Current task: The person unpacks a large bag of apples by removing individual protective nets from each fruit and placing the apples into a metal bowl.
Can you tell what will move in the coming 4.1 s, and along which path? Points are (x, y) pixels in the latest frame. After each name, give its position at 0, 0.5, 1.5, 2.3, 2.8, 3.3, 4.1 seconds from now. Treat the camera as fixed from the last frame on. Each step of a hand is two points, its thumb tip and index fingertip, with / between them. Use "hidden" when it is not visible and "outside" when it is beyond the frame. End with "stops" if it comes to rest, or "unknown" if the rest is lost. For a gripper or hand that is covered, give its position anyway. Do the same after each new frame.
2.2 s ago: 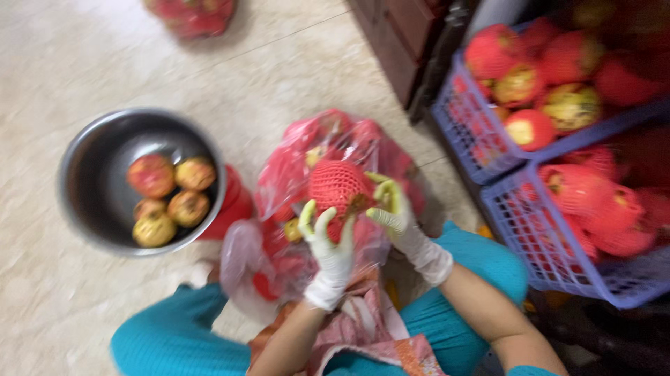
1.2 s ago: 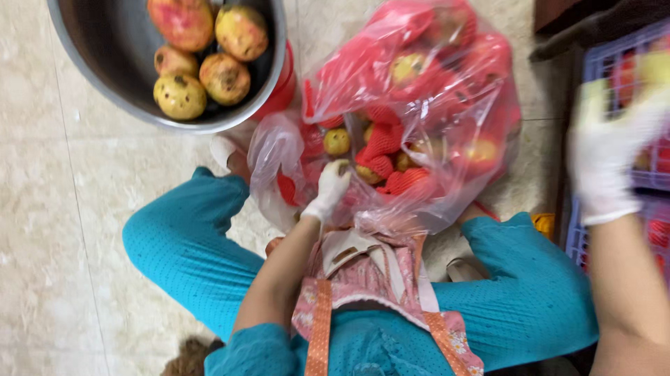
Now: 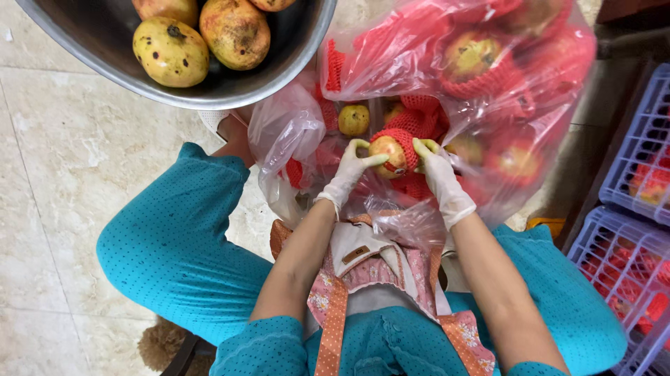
yellow stickered fruit in red net: (392, 153) (449, 177) outside hidden hidden hidden hidden
yellow-pink fruit in red net: (473, 62) (473, 62) (473, 62) (473, 62) (473, 62) (469, 63) (525, 259)
clear plastic bag of netted fruit: (455, 115) (455, 115) (455, 115) (455, 115) (477, 94) (465, 93) (464, 100)
left hand: (384, 158)/(371, 145) (413, 141)/(445, 145) (552, 281)/(597, 256) (397, 141)/(398, 130) (438, 57)/outside (435, 83)/(425, 90) (500, 290)/(539, 205)
right hand: (417, 141)/(411, 143) (505, 183)/(494, 178) outside unknown

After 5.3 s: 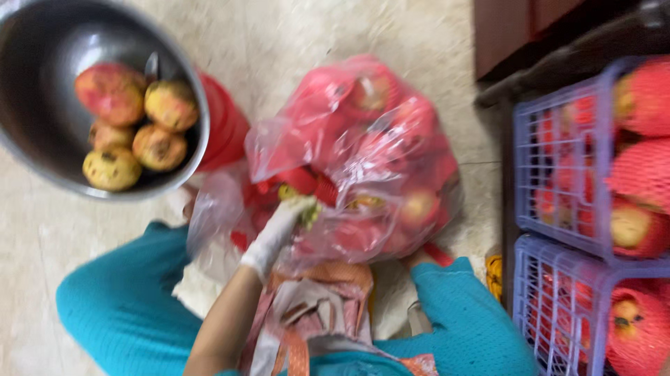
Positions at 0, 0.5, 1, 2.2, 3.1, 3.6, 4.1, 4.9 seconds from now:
yellow-green fruit in red net: hidden hidden (371, 161) (339, 254) (618, 268) (645, 232) outside hidden
left hand: (313, 204)/(318, 210) (327, 146)/(342, 119) (344, 177)/(347, 168) (284, 231)/(336, 233) (421, 313)/(434, 289) (355, 243)/(356, 210) (319, 206)/(319, 201) (310, 133)/(330, 102)

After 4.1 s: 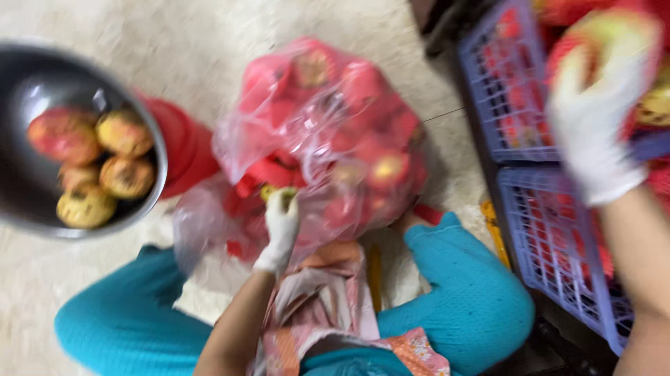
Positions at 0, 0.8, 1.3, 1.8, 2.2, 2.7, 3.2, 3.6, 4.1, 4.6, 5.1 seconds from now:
pink fruit in red net: hidden hidden hidden (287, 193) (296, 200) (293, 221) (307, 218) (403, 213) outside hidden hidden
bunch of empty red foam nets: hidden hidden hidden (262, 185) (262, 185) (262, 185) (262, 185) (262, 185) (262, 185) (262, 185) (254, 205)
left hand: (294, 196)/(293, 192) (265, 127)/(272, 91) (280, 162)/(285, 157) (276, 187)/(291, 180) (280, 201)/(282, 177) (298, 249)/(261, 201) (286, 218)/(294, 190) (344, 292)/(341, 230) (299, 230)/(302, 214) (308, 218)/(297, 198) (289, 217)/(289, 206)
right hand: (537, 84)/(536, 63) (275, 125)/(283, 107) (293, 179)/(299, 143) (286, 209)/(288, 162) (312, 203)/(309, 178) (325, 213)/(316, 190) (335, 267)/(329, 196) (435, 212)/(427, 162) outside (454, 185)/(461, 164) (281, 201)/(277, 160)

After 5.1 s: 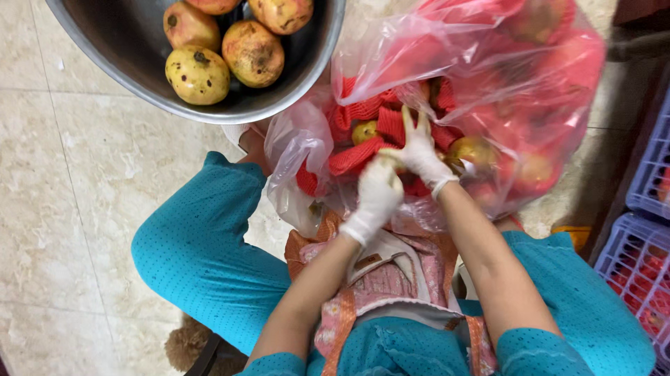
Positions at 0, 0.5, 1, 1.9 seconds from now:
small yellow spotted fruit: (365, 133) (365, 133) (368, 132) (586, 279)
small red-yellow fruit: hidden (408, 134) (407, 142) (542, 321)
bunch of empty red foam nets: (364, 151) (380, 191) (388, 175) (388, 175)
left hand: (396, 179)/(399, 167) (366, 174)/(358, 164) (384, 143)/(358, 127) (617, 254)/(589, 232)
right hand: (385, 155)/(403, 110) (388, 172)/(398, 167) (397, 159)/(419, 127) (609, 294)/(538, 267)

